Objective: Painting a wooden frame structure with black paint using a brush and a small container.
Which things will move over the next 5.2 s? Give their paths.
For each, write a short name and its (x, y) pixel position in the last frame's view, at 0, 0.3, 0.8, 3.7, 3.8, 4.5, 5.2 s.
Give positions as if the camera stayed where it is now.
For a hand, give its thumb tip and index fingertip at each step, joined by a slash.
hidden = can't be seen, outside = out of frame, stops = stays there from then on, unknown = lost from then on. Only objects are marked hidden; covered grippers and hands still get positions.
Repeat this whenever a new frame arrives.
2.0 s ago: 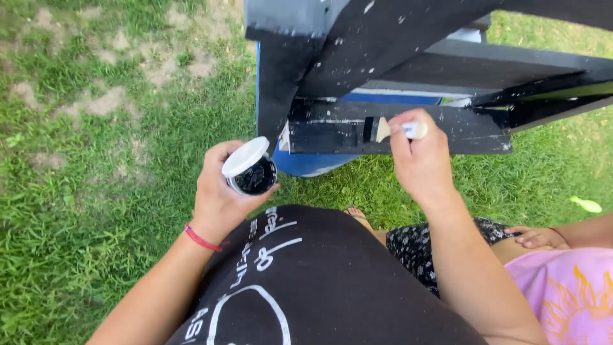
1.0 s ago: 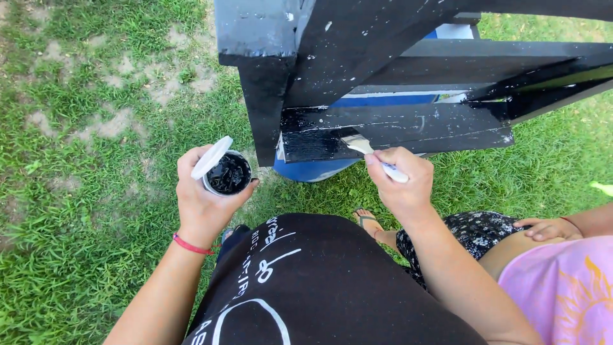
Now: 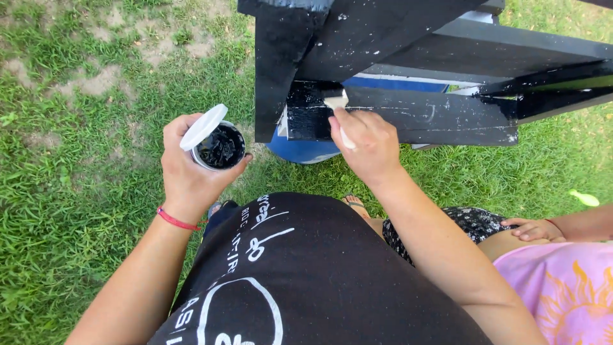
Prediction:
white-handled paintbrush: (339, 112) (343, 120) (339, 121) (422, 135) (407, 139) (321, 128) (324, 113)
small black paint jar with white flip lid: (217, 146) (213, 147) (242, 169) (422, 199) (411, 200) (329, 193) (254, 186)
left hand: (243, 158)/(194, 124) (238, 160)/(189, 127) (268, 182)/(221, 144) unknown
right hand: (332, 120)/(334, 113) (338, 132)/(337, 122) (337, 132)/(332, 123) (451, 170)/(440, 149) (438, 173)/(423, 150) (361, 148)/(335, 131) (327, 134)/(322, 120)

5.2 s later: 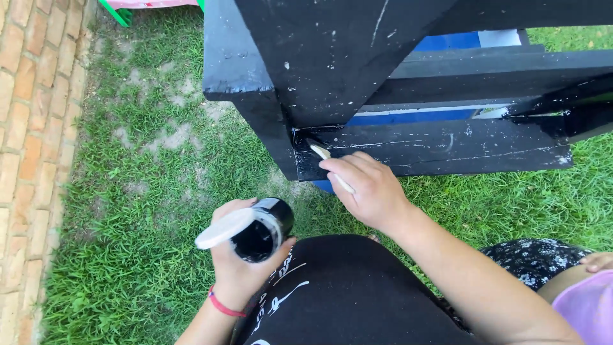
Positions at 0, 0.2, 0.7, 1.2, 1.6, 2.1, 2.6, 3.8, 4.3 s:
white-handled paintbrush: (326, 158) (313, 153) (320, 155) (312, 149) (320, 154) (332, 153) (323, 154) (336, 165) (315, 210)
small black paint jar with white flip lid: (259, 231) (242, 231) (239, 232) (249, 225) (246, 220) (250, 220) (249, 212) (217, 206) (194, 202)
left hand: (292, 240)/(255, 206) (277, 237)/(238, 206) (272, 239)/(233, 208) (279, 232)/(247, 205) (278, 227)/(244, 198) (282, 228)/(247, 199) (278, 221)/(247, 187) (253, 210)/(208, 187) (223, 216)/(193, 181)
right hand: (330, 177)/(324, 165) (333, 177)/(308, 156) (322, 168)/(317, 157) (317, 166)/(310, 152) (332, 173)/(323, 162) (345, 184)/(334, 165) (338, 187)/(326, 169) (355, 178)/(346, 172) (316, 229)/(316, 225)

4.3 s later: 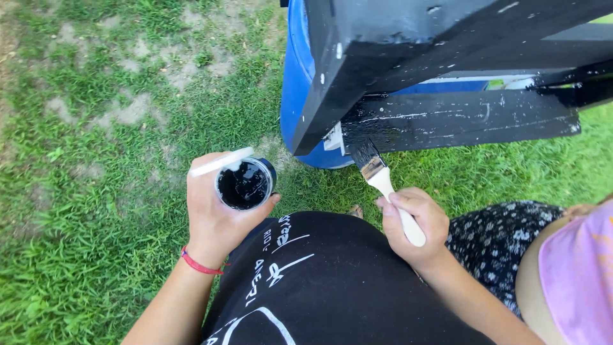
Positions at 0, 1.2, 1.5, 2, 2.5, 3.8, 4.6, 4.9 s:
white-handled paintbrush: (383, 184) (441, 269) (392, 258) (326, 267) (270, 288) (275, 211) (310, 189) (304, 162)
small black paint jar with white flip lid: (244, 182) (311, 231) (276, 200) (233, 161) (240, 135) (235, 126) (216, 97) (185, 60)
left hand: (277, 196)/(243, 158) (337, 253)/(329, 207) (293, 231)/(299, 177) (244, 187)/(264, 146) (241, 161)/(258, 111) (241, 147)/(248, 92) (220, 129)/(232, 73) (185, 94)/(207, 42)
right hand: (385, 203)/(386, 199) (445, 296)/(444, 282) (392, 278)/(393, 267) (310, 302)/(327, 291) (244, 342)/(286, 320) (268, 248)/(292, 239) (300, 208)/(308, 200) (292, 177)/(300, 169)

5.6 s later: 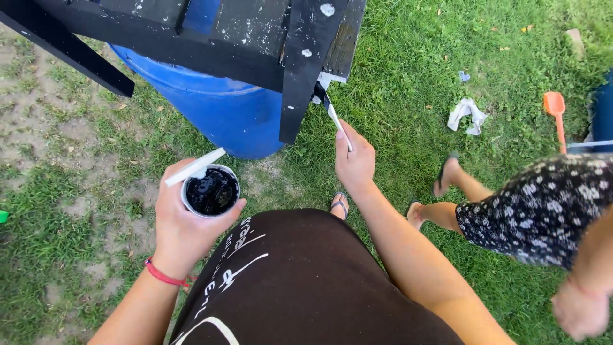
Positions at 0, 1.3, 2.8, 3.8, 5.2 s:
white-handled paintbrush: (333, 115) (325, 112) (323, 131) (326, 120) (343, 108)
small black paint jar with white flip lid: (211, 191) (196, 192) (195, 184) (192, 182) (195, 180)
left hand: (241, 204)/(199, 164) (231, 206)/(188, 174) (228, 199)/(185, 167) (228, 191)/(183, 159) (228, 190)/(184, 155)
right hand: (337, 132)/(337, 120) (334, 143)/(331, 123) (329, 141)/(321, 140) (329, 135)/(322, 136) (351, 130)/(344, 117)

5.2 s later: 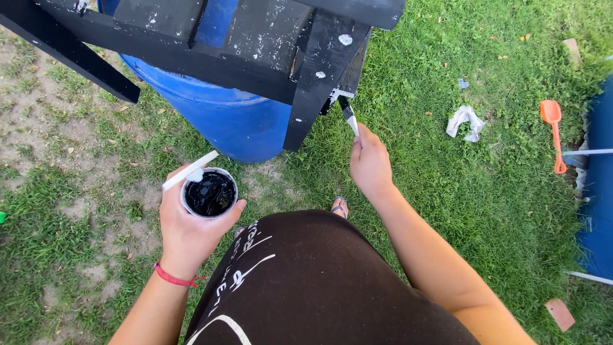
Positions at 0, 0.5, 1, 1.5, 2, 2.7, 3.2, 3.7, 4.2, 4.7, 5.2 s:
white-handled paintbrush: (351, 121) (344, 122) (341, 119) (342, 125) (335, 129) (335, 129) (326, 133) (329, 137) (324, 137) (326, 134) (336, 126)
left hand: (241, 203)/(199, 168) (240, 202)/(200, 167) (249, 201)/(209, 164) (242, 207)/(201, 172) (244, 204)/(203, 168) (241, 204)/(197, 170) (241, 206)/(197, 173) stops
right hand: (358, 143)/(351, 130) (345, 139)/(345, 131) (347, 135)/(343, 128) (347, 139)/(334, 140) (340, 143)/(329, 146) (336, 143)/(326, 147) (328, 147)/(319, 150) (331, 151)/(322, 154) (328, 151)/(318, 156) (329, 146)/(319, 151) (337, 141)/(325, 144)

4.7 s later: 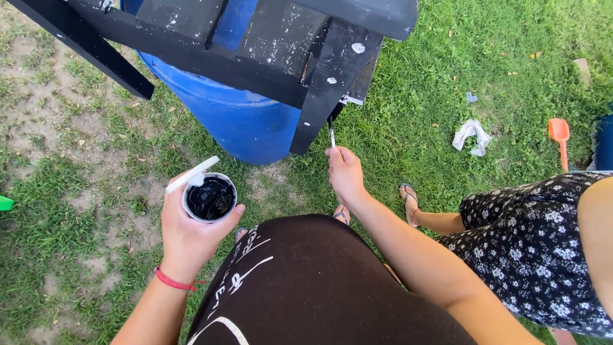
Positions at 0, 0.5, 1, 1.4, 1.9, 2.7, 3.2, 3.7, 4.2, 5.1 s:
white-handled paintbrush: (332, 139) (342, 132) (346, 129) (353, 143) (377, 183) (348, 236) (393, 180) (359, 160) (348, 149) (342, 135)
small black paint jar with white flip lid: (210, 196) (212, 197) (212, 195) (212, 193) (256, 190) (289, 199) (255, 190) (230, 194) (230, 194) (222, 204)
left hand: (240, 208)/(199, 175) (244, 208)/(202, 173) (244, 206)/(202, 172) (245, 203)/(204, 169) (279, 202)/(256, 165) (290, 190)/(277, 161) (274, 201)/(246, 162) (255, 204)/(221, 172) (254, 205)/(222, 171) (248, 211)/(212, 180)
right hand: (334, 151)/(324, 155) (342, 147)/(331, 149) (346, 143)/(335, 145) (353, 157)/(349, 155) (400, 229)/(389, 216) (328, 244)/(327, 220) (384, 207)/(387, 200) (362, 197)/(358, 159) (350, 169)/(357, 161) (341, 152)/(338, 143)

